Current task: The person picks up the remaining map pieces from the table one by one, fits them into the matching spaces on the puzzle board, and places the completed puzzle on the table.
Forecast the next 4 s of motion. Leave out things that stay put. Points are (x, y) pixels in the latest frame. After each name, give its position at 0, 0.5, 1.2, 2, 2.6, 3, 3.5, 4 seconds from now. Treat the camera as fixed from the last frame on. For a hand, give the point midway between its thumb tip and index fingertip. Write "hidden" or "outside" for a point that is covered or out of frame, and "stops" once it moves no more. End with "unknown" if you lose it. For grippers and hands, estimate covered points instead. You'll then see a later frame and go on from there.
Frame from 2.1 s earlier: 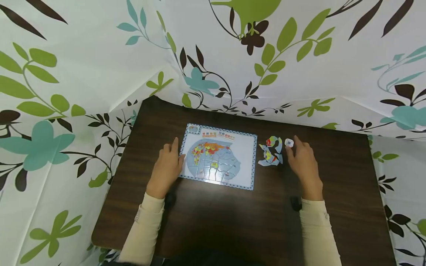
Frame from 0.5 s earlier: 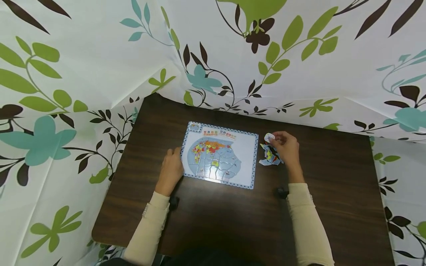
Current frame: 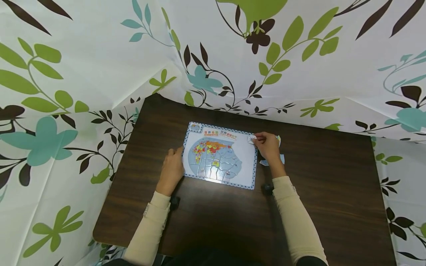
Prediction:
wide blue ocean puzzle piece: (264, 163) (264, 163) (264, 163) (264, 163) (264, 162) (266, 164) (266, 163) (250, 167)
right hand: (254, 138) (251, 139) (271, 136) (282, 153) (266, 162) (267, 166) (267, 165) (254, 169)

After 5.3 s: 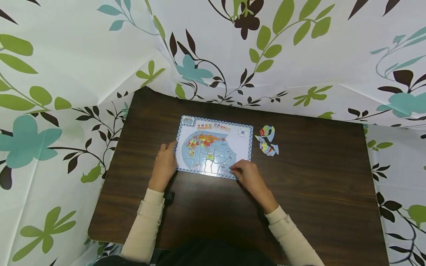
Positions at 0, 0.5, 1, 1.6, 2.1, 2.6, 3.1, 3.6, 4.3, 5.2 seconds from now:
yellow-green South America puzzle piece: (264, 146) (264, 146) (264, 146) (259, 141) (259, 142) (260, 146) (249, 145) (238, 152) stops
right hand: (229, 172) (228, 172) (251, 145) (260, 142) (260, 143) (262, 142) (253, 139) (239, 147) (239, 151) (236, 151)

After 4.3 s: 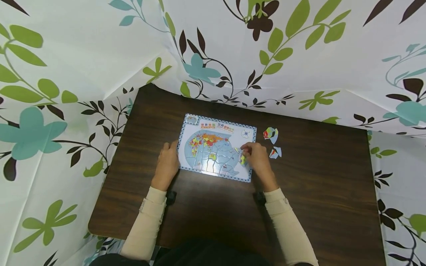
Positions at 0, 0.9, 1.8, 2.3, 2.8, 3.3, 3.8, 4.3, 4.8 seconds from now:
blue puzzle piece with red stripe: (274, 154) (274, 154) (274, 154) (274, 154) (274, 154) (272, 156) (267, 157) (256, 158) (241, 165)
right hand: (242, 152) (239, 151) (257, 146) (274, 150) (276, 156) (276, 159) (272, 160) (260, 160) (246, 167)

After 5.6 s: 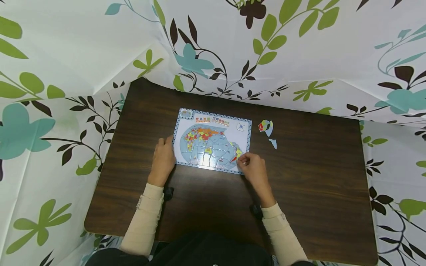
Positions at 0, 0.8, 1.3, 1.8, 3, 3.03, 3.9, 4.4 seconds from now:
small blue triangular puzzle piece: (274, 143) (274, 143) (274, 143) (273, 141) (273, 141) (273, 141) (259, 139) (246, 140)
right hand: (237, 162) (232, 162) (245, 148) (268, 136) (276, 141) (275, 141) (262, 136) (248, 137)

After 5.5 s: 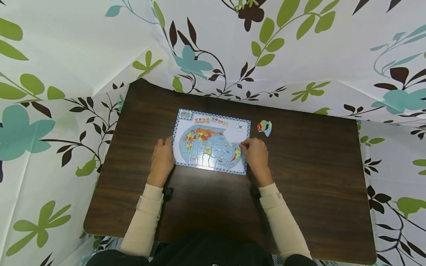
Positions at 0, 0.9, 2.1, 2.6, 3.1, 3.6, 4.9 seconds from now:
multicolored North America puzzle piece: (263, 126) (263, 126) (261, 125) (254, 123) (235, 132) (228, 137) (229, 138)
right hand: (240, 145) (265, 128) (262, 124) (256, 121) (236, 128) (229, 133) (251, 122)

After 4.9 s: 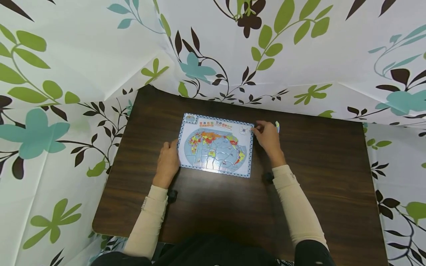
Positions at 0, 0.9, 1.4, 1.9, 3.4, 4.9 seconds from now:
curved blue puzzle piece with green tip: (278, 128) (276, 128) (274, 127) (270, 128) (255, 130) (239, 138)
right hand: (255, 125) (278, 129) (276, 128) (274, 131) (259, 131) (241, 139)

